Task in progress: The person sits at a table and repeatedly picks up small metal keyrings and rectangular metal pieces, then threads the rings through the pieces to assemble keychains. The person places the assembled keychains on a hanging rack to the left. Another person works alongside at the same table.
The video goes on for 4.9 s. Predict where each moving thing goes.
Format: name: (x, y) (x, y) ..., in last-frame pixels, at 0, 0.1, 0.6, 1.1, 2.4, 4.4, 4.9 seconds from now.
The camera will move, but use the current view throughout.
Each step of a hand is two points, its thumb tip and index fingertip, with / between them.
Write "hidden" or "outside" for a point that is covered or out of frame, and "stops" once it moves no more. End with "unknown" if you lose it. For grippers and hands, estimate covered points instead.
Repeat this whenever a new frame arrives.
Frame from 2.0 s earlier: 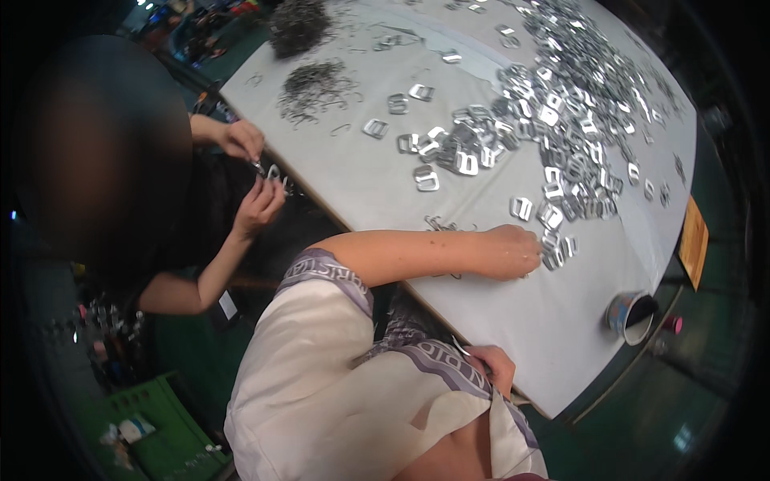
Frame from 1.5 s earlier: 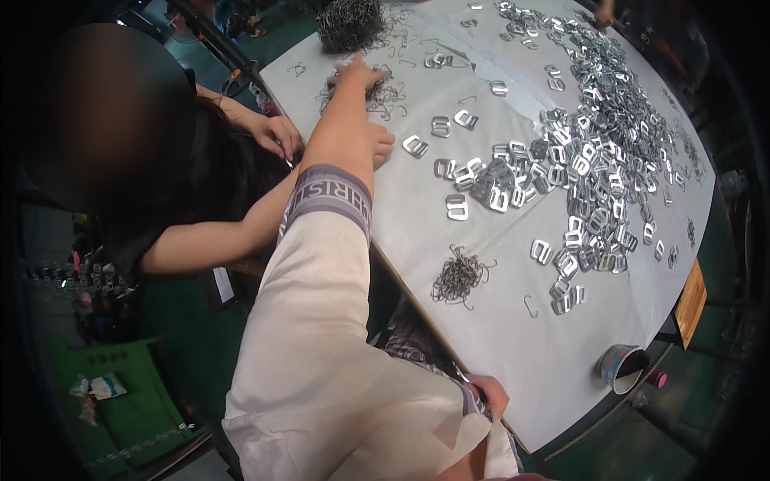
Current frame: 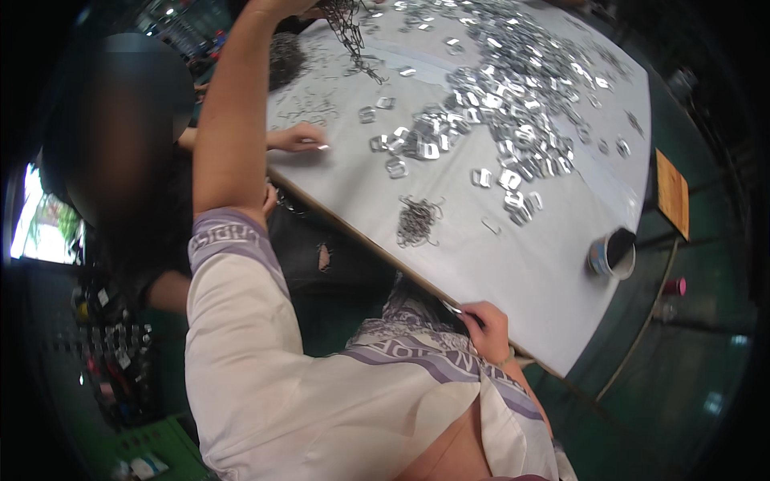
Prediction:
tangled bunch of wire hooks: (346, 24) (386, 37) (550, 242) (543, 261) stops
long chain of metal buckles: (454, 309) (451, 307) (452, 304) (453, 301) (460, 317) (467, 337) (470, 337)
single wire hook: (491, 226) (491, 226) (491, 226) (500, 229) (459, 300) hidden hidden
silver metal buckle: hidden hidden hidden hidden (511, 231) (529, 199) (533, 203)
left hand: outside outside (562, 215)/(576, 207) (511, 213)/(513, 210) (460, 292)/(461, 287) (461, 335)/(464, 331) (462, 334)/(463, 330)
right hand: (465, 317)/(462, 309) (462, 316)/(460, 308) (459, 310)/(459, 302) (462, 305)/(462, 297) (475, 326)/(477, 317) (538, 193)/(540, 190) (541, 207)/(533, 192)

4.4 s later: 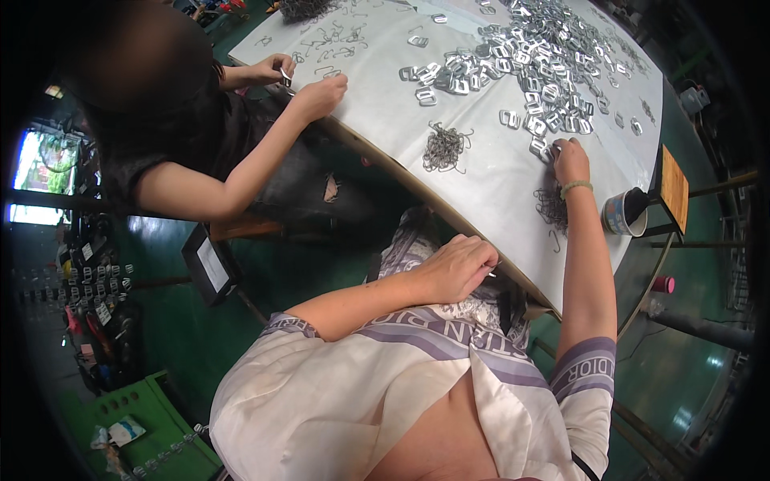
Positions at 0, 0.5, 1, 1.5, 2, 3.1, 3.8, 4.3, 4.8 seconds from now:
long chain of metal buckles: (491, 273) (491, 269) (487, 266) (485, 260) (490, 273) (502, 256) (452, 191) (256, 152) (137, 274)
silver metal buckle: (547, 153) (551, 157) (547, 188) (511, 251) (519, 272) hidden hidden hidden hidden
single wire hook: (555, 240) (555, 240) (555, 240) (555, 240) (557, 245) (508, 243) hidden hidden hidden
left hand: (484, 271)/(489, 265) (486, 270)/(488, 264) (484, 263)/(491, 257) (485, 264)/(491, 258) (547, 239)/(546, 235) (493, 247)/(502, 241) (462, 173)/(446, 132) unknown
right hand: (557, 148)/(557, 146) (557, 163)/(551, 148) (550, 197)/(553, 182) (510, 268)/(514, 256) (512, 289)/(521, 279) (508, 258)/(523, 240) (523, 222)/(534, 211) (492, 232)/(506, 183) (493, 226)/(507, 178)

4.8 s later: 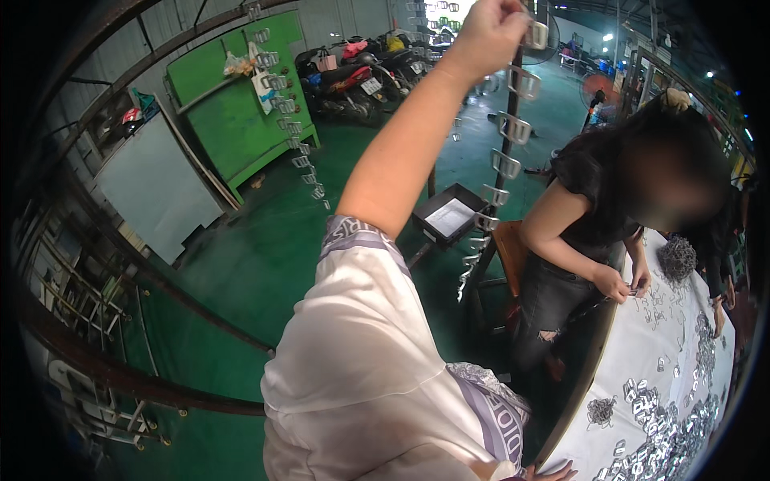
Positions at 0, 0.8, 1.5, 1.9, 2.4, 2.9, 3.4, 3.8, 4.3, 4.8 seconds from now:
long chain of metal buckles: (503, 168) (324, 124) (307, 143) (331, 153) (296, 159) (314, 155) (325, 152) (317, 156) (328, 152) (328, 152)
short chain of metal buckles: hidden (359, 226) (352, 227) (370, 220) (329, 223) (357, 217) (366, 217) (353, 224) (356, 222) (514, 340)
left hand: (523, 17)/(523, 20) outside outside (237, 92)/(235, 98) (327, 233)/(314, 226) (348, 226)/(341, 219) (369, 220)/(362, 216) (349, 225)/(346, 225) (352, 223)/(350, 222) (492, 334)/(496, 333)
right hand: (527, 466)/(569, 465) (541, 457)/(566, 465) (534, 466)/(567, 470) (533, 465)/(568, 472) (534, 466)/(568, 474) (540, 472)/(572, 472) (540, 472)/(568, 473) (541, 471)/(568, 472) (536, 475)/(565, 475) (560, 473)/(581, 476)

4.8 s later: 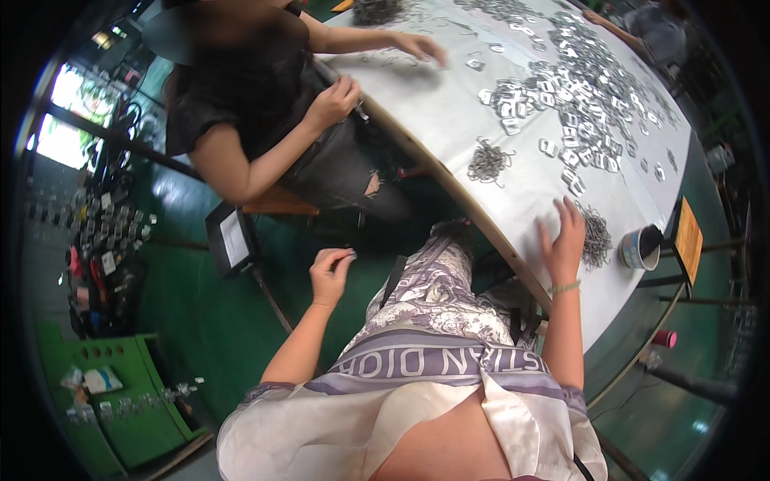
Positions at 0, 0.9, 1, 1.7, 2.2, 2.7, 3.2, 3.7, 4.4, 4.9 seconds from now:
short chain of metal buckles: (351, 255) (526, 249) (527, 249) (526, 276) (531, 267) (533, 267) (531, 275) (532, 273) (527, 268) (521, 272)
silver metal buckle: (576, 189) (534, 231) (532, 237) (526, 276) hidden hidden hidden hidden hidden hidden
handful of silver buckles: hidden hidden hidden (569, 146) (573, 150) (543, 171) stops
single wire hook: hidden hidden hidden hidden hidden hidden (565, 238) (568, 242) (523, 268) (526, 272)
left hand: (346, 258)/(347, 255) (509, 254)/(515, 249) (509, 257)/(515, 253) (502, 170)/(509, 158) (590, 181)/(599, 154) (532, 196)/(548, 191) (577, 223)/(581, 225) (558, 238)/(559, 237) (519, 269)/(522, 265) (511, 275)/(517, 271)
right hand: (541, 223)/(557, 202) (536, 243)/(529, 238) (534, 252)/(528, 245) (524, 291)/(528, 283) (509, 293)/(514, 281) (509, 291)/(512, 282) (508, 295)/(511, 286) (515, 292)/(520, 283) (520, 285)/(523, 275) (553, 211)/(558, 200)

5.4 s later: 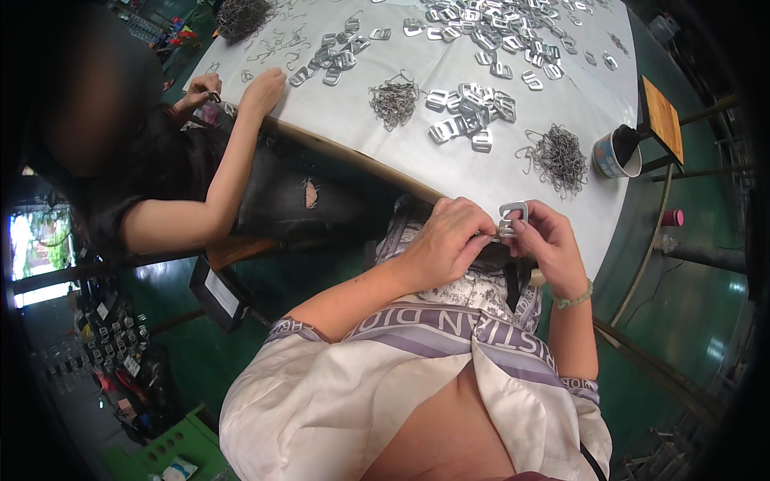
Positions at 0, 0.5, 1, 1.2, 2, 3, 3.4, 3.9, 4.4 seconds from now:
short chain of metal buckles: (497, 236) (492, 241) (489, 253) (485, 252) (482, 255) (486, 250) (498, 246) (488, 247) (484, 253)
silver metal buckle: (513, 218) (501, 236) hidden hidden hidden hidden hidden hidden hidden
single wire hook: hidden hidden (525, 164) (535, 171) (527, 171) (508, 159) (495, 240) stops
left hand: (480, 239)/(486, 232) (469, 229)/(477, 218) (515, 161)/(518, 155) (521, 178)/(519, 175) (513, 183)/(507, 182) (499, 161)/(497, 160) (486, 247)/(492, 239) (480, 244)/(486, 239) (474, 251)/(481, 249)
right hand: (515, 219)/(508, 219) (503, 253)/(503, 245) (496, 264)/(499, 258) (494, 268)/(496, 260) (486, 268)/(489, 259) (489, 265)/(494, 255) (495, 255)/(498, 243) (490, 254)/(492, 244) (458, 152)/(475, 143)

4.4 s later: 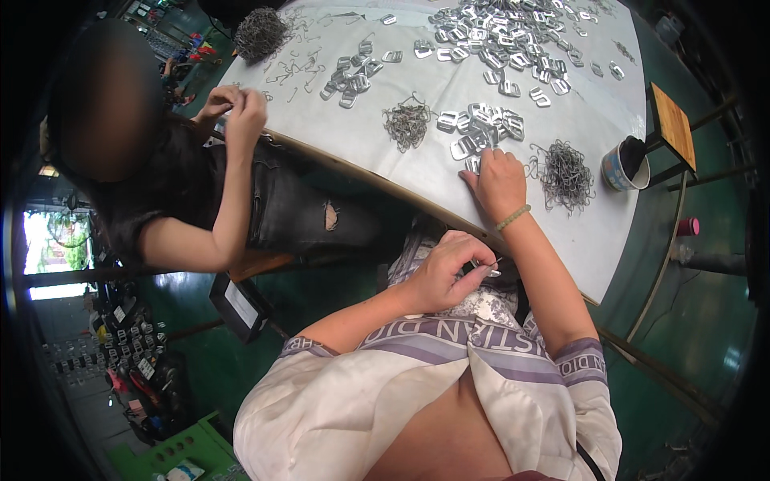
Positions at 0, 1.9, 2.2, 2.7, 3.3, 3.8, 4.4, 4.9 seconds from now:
short chain of metal buckles: (491, 269) (505, 259) (510, 258) (498, 266) (492, 257) (499, 239) (497, 257) (496, 263)
silver metal buckle: (474, 165) (512, 257) hidden hidden hidden hidden hidden hidden
single wire hook: hidden (516, 199) (503, 250) (500, 258) hidden hidden hidden hidden
silver metal buckle: hidden hidden (476, 167) (476, 167) (497, 164) (501, 229) (502, 254) (499, 260)
left hand: (482, 268)/(488, 265) (508, 194)/(506, 193) (496, 254)/(496, 247) (490, 261)/(498, 256) (483, 252)/(487, 246) (487, 250)/(487, 240) (478, 133)/(475, 120) (527, 147)/(526, 147)
right hand: (469, 172)/(485, 162) (514, 275)/(515, 269) unknown

